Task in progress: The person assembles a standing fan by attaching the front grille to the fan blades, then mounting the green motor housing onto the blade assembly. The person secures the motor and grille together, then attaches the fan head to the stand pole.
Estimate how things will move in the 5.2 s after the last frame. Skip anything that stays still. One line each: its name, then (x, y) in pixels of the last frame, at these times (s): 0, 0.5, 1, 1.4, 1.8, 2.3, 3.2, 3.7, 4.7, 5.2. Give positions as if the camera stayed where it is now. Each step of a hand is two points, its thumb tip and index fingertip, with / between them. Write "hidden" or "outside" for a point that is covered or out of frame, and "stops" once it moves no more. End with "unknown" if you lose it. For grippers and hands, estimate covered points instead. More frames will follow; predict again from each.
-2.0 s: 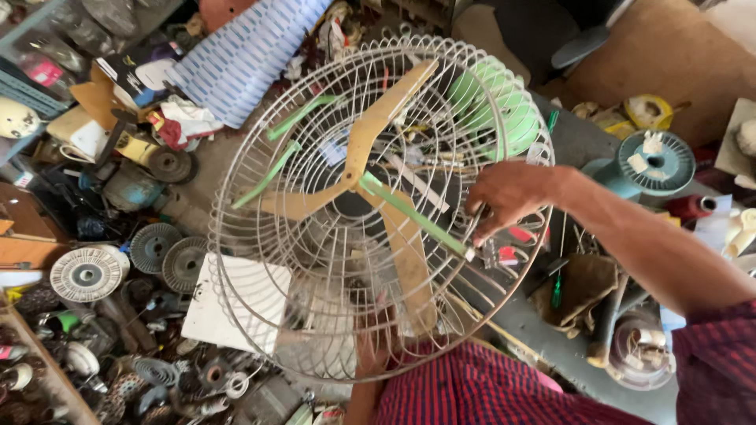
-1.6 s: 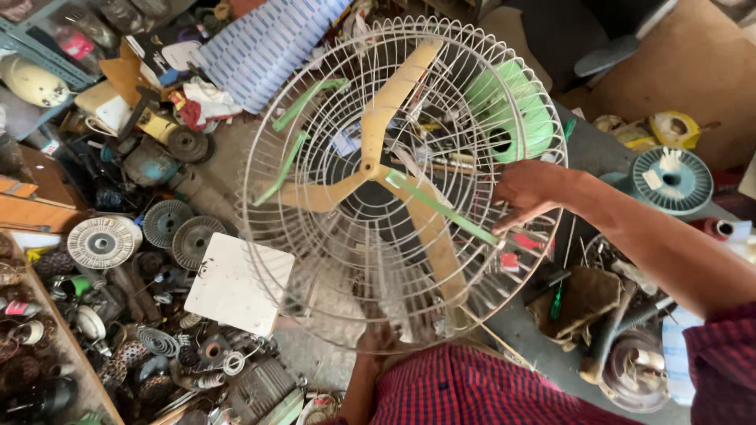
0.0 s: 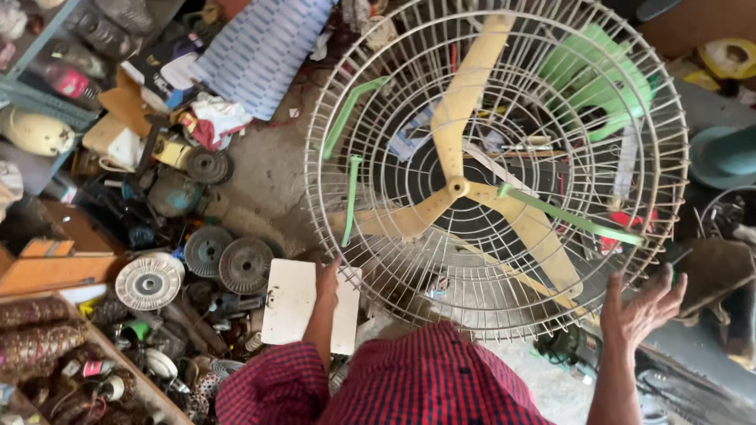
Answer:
round wire fan grille with green brackets: (494, 159) (488, 162) (498, 162) (500, 161) (510, 164) (529, 141) (520, 128) (500, 134) (480, 92) (473, 62)
yellow three-blade fan propeller: (458, 187) (458, 185) (464, 181) (463, 184) (472, 178) (490, 159) (494, 152) (483, 157) (476, 108) (466, 79)
left hand: (342, 251)/(319, 248) (338, 223)/(317, 216) (343, 228)/(318, 221) (344, 231)/(320, 227) (347, 223)/(337, 222) (362, 214)/(356, 219) (351, 142)/(318, 111) (341, 152)/(325, 131) (334, 54)/(351, 48) (349, 11)/(370, 12)
right hand: (612, 272)/(664, 265) (604, 265)/(666, 258) (634, 259)/(689, 238) (627, 264)/(680, 243) (649, 256)/(710, 236) (676, 235)/(730, 220) (651, 243)/(725, 243) (488, 231)/(505, 227) (386, 100)/(396, 97) (355, 82)/(369, 84)

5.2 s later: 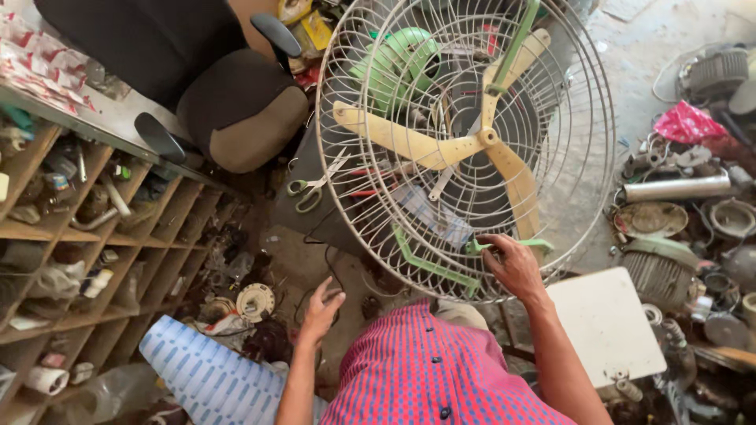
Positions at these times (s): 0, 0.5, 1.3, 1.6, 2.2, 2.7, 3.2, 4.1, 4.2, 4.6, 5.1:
round wire fan grille with green brackets: (467, 136) (459, 128) (436, 105) (410, 79) (377, 64) (383, 24) (385, 16) (422, 74) (424, 76) (423, 133) (405, 193)
yellow three-blade fan propeller: (488, 138) (477, 135) (452, 102) (421, 75) (387, 57) (391, 15) (398, 2) (435, 62) (438, 64) (444, 122) (427, 190)
left hand: (342, 296)/(330, 278) (320, 269)/(311, 251) (328, 149)/(324, 132) (311, 140)/(314, 124) (332, 113)/(326, 110) (365, 99)/(362, 118) (354, 44)/(354, 68) (360, 21)/(356, 39) (360, 22)/(356, 39) (362, 29)/(357, 43) (381, 6)/(368, 20)
right hand: (484, 253)/(480, 240) (467, 253)/(467, 239) (415, 197)/(422, 184) (364, 179)/(377, 167) (299, 187)/(315, 176) (272, 113)/(288, 108) (301, 69)/(336, 59) (351, 94)/(366, 124) (354, 103)/(369, 131) (337, 182)/(343, 199) (303, 255)/(297, 271)

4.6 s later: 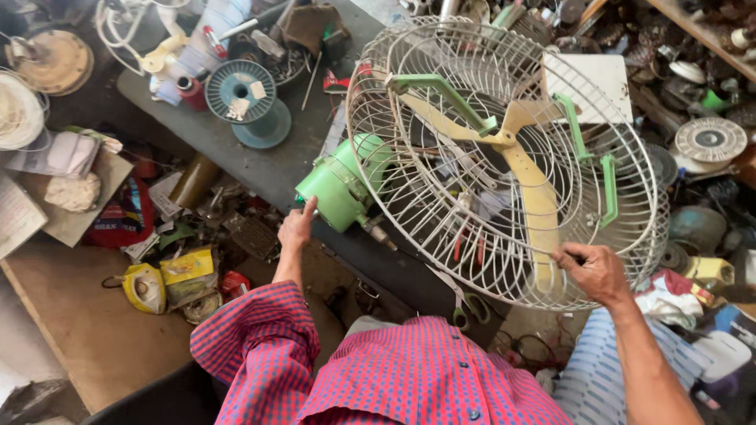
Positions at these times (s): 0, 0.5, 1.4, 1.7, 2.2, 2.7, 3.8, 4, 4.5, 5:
round wire fan grille with green brackets: (506, 163) (523, 201) (529, 202) (529, 197) (527, 184) (527, 175) (532, 186) (527, 182) (522, 181) (522, 176)
yellow three-blade fan propeller: (504, 139) (529, 179) (537, 191) (537, 190) (538, 172) (540, 165) (542, 173) (535, 171) stops
green fan motor housing: (343, 182) (343, 182) (343, 182) (335, 193) (339, 190) (343, 166) (341, 178) (332, 170) stops
left hand: (314, 200)/(304, 213) (293, 173)/(282, 193) (271, 184)/(267, 189) (303, 177)/(282, 175) (309, 174)/(282, 163) (403, 207)/(430, 149) (383, 194)/(401, 139) (370, 159)/(375, 104) (370, 149)/(377, 101) (392, 187)/(436, 182)
right hand: (554, 258)/(560, 257) (598, 311)/(609, 321) (582, 321)/(589, 323) (577, 313)/(590, 320) (453, 262)/(465, 259) (453, 249)/(463, 250) (451, 249)/(460, 249) (449, 248)/(460, 249) stops

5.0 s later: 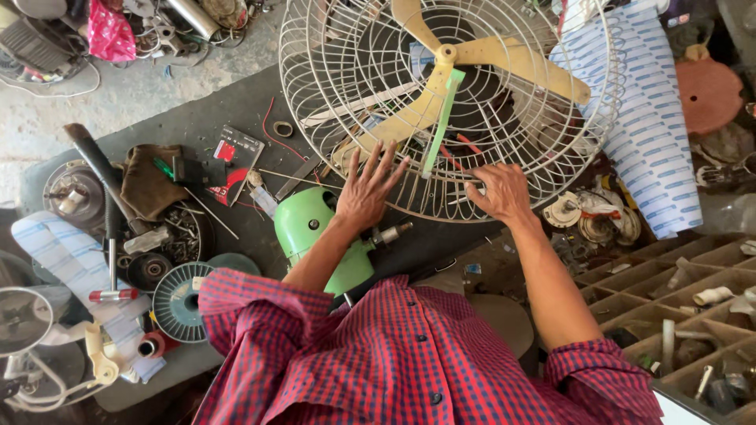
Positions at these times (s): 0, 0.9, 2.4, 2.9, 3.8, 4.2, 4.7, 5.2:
round wire fan grille with green brackets: (449, 71) (448, 66) (465, 60) (470, 63) (465, 66) (463, 69) stops
yellow three-blade fan propeller: (446, 54) (455, 53) (475, 39) (478, 38) (475, 40) (471, 43) (459, 48) (453, 53)
red-handled pliers: (455, 148) (455, 148) (455, 148) (455, 148) (390, 214) (394, 214) (389, 216) (387, 217)
left hand: (379, 201)/(404, 159) (393, 200)/(437, 144) (419, 185)/(469, 121) (426, 189)/(470, 118) (420, 182)/(469, 121) (410, 184)/(457, 129) (386, 205)/(423, 149) (379, 194)/(408, 143)
right hand: (466, 185)/(473, 173) (496, 228)/(502, 218) (405, 181)/(412, 158) (400, 166)/(416, 133) (393, 201)/(396, 179) (408, 198)/(409, 177) (379, 208)/(384, 178) (379, 220)/(383, 186)

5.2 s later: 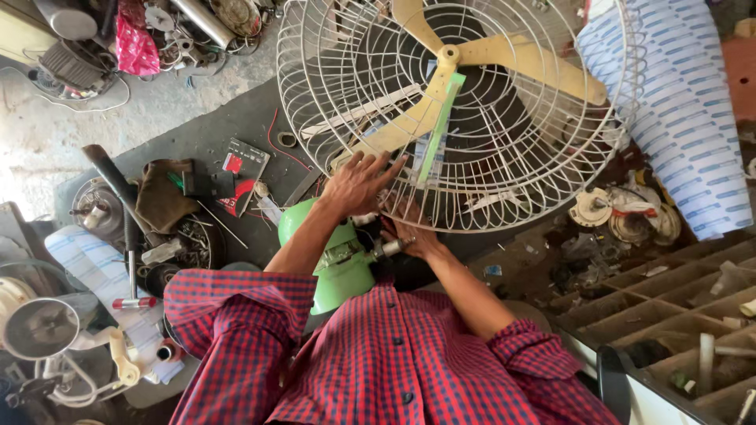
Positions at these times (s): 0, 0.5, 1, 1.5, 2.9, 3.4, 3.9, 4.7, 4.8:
round wire fan grille with green brackets: (458, 73) (454, 73) (456, 72) (454, 78) (441, 70) (459, 66) (466, 66) (457, 69) (458, 71)
left hand: (378, 202)/(405, 151) (381, 203)/(412, 144) (381, 208)/(401, 150) (384, 210)/(397, 154) (394, 198)/(375, 152) (385, 170)/(335, 157) (404, 180)/(351, 173) (391, 190)/(336, 190) (386, 192)/(331, 189)
right hand: (383, 226)/(386, 191) (372, 218)/(370, 193) (392, 233)/(396, 203) (388, 232)/(392, 200) (563, 232)/(571, 223) (645, 120)/(643, 118) (622, 81)/(650, 69) (618, 79)/(634, 79) (615, 87)/(628, 86)

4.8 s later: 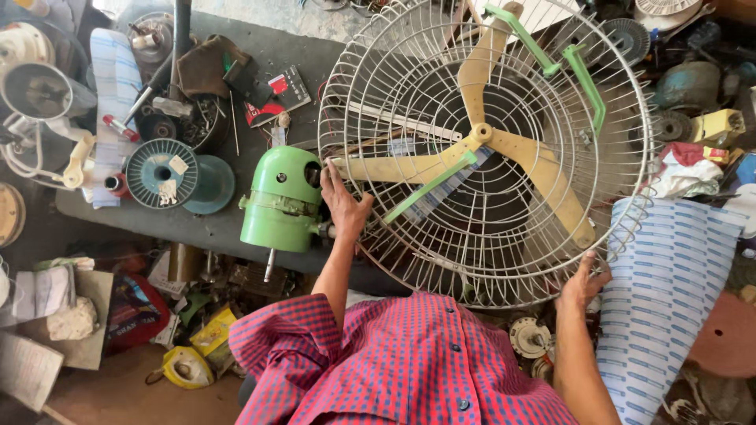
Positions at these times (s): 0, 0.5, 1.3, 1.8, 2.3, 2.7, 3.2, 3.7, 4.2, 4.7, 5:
round wire fan grille with green brackets: (486, 148) (480, 147) (482, 143) (487, 135) (485, 133) (484, 135) (486, 126) (487, 126) (486, 127) (488, 129) (491, 134)
left hand: (365, 194)/(325, 159) (364, 195)/(329, 171) (359, 187)/(330, 172) (373, 202)/(349, 170) (391, 226)/(393, 202) (389, 226)/(392, 204) (389, 220)/(391, 205) (393, 218)/(394, 206) (389, 232)/(393, 205) (392, 232)/(393, 202) (396, 224)/(396, 203)
right hand: (590, 250)/(602, 258) (603, 246)/(634, 250) (462, 153)/(464, 140) (445, 174)/(445, 152) (436, 218)/(436, 176) (501, 182)/(502, 165) (483, 144)/(477, 113) (482, 158)/(482, 124) (501, 159)/(506, 133) (533, 193)/(537, 177) (543, 205)/(548, 190)

